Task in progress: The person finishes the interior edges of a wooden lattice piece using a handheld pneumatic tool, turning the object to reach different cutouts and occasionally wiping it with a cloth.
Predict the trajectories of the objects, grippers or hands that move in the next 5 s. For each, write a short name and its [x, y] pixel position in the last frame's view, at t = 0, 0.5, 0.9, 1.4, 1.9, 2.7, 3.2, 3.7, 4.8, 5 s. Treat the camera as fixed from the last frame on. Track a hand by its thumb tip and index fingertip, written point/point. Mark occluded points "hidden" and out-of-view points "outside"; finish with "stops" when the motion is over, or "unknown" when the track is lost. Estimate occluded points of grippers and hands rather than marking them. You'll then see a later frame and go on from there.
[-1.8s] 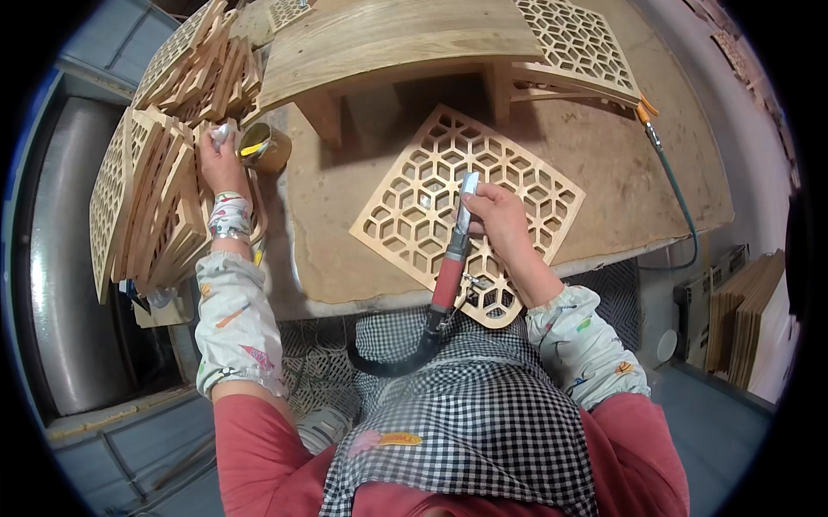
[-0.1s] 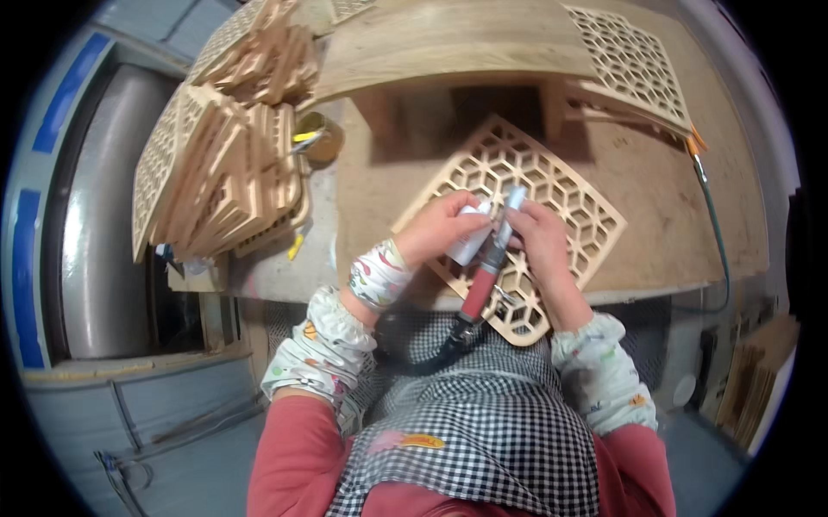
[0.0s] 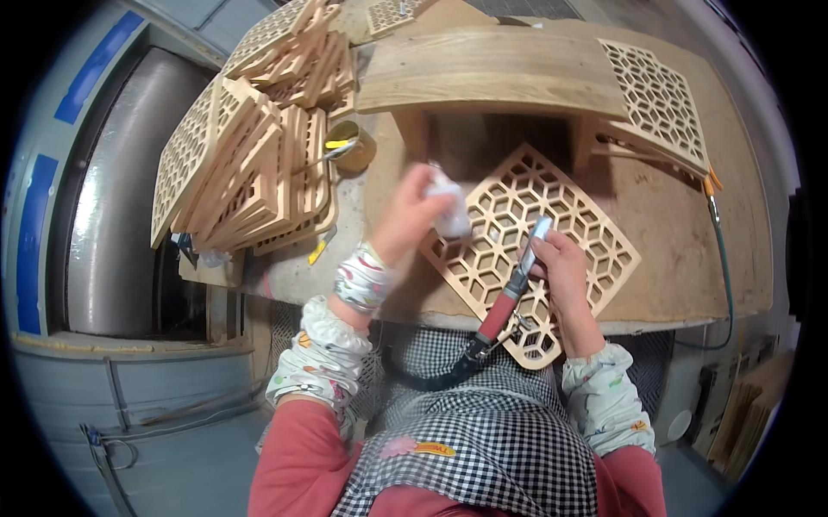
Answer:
red pneumatic sanding tool: [508, 297] [519, 292] [505, 303] [471, 373] [464, 405] [481, 379] [443, 335] [409, 334] [466, 340] [479, 322]
wooden lattice panel: [530, 251] [530, 251] [530, 251] [530, 251] [530, 251] [530, 251] [530, 251] [529, 250] [581, 207] [580, 201]
small white glue bottle: [449, 207] [342, 133] [341, 142] stops
left hand: [448, 192]/[446, 182] [340, 141]/[327, 121] [508, 358]/[485, 306] [469, 428]/[480, 357] [460, 445]/[482, 382] [476, 429]/[488, 373] [443, 379]/[447, 346] [419, 368]/[415, 350] [464, 377]/[460, 333] [480, 357]/[468, 315]
right hand: [537, 240]/[529, 240] [541, 245]/[535, 243] [531, 257]/[524, 253] [499, 335]/[505, 317] [528, 375]/[505, 358] [547, 326]/[518, 310] [602, 346]/[618, 316] [524, 341]/[521, 306] [666, 293]/[670, 265] [670, 286]/[674, 257]

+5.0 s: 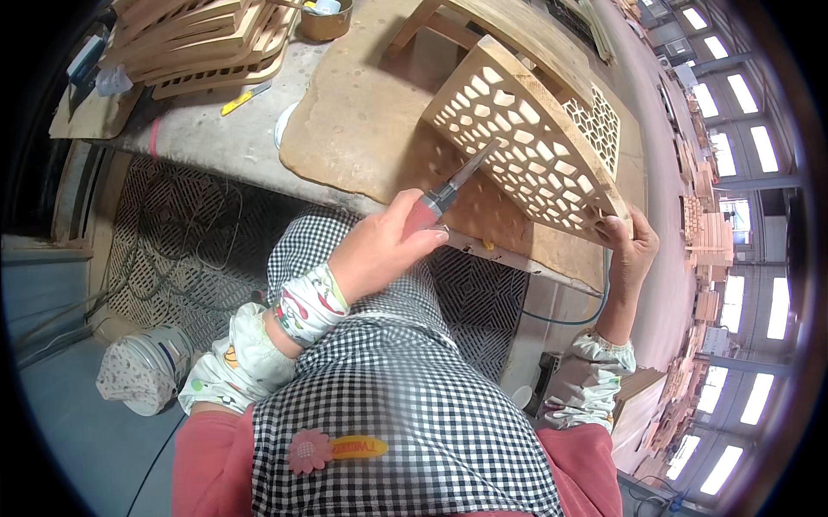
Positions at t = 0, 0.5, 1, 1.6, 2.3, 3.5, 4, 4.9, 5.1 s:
red pneumatic sanding tool: [437, 203] [460, 192] [459, 189] [469, 200] [460, 207] [430, 181] [411, 195] [423, 159] [414, 177]
left hand: [437, 237]/[418, 197] [455, 224]/[435, 198] [454, 221]/[433, 200] [459, 242]/[437, 206] [451, 241]/[437, 223] [425, 208]/[404, 197] [404, 230]/[386, 206] [417, 196]/[390, 179] [404, 215]/[381, 200]
right hand: [607, 217]/[609, 201] [611, 214]/[612, 199] [615, 209]/[614, 196] [598, 226]/[599, 216] [605, 218]/[605, 206] [618, 217]/[615, 203] [618, 214]/[617, 200] stops

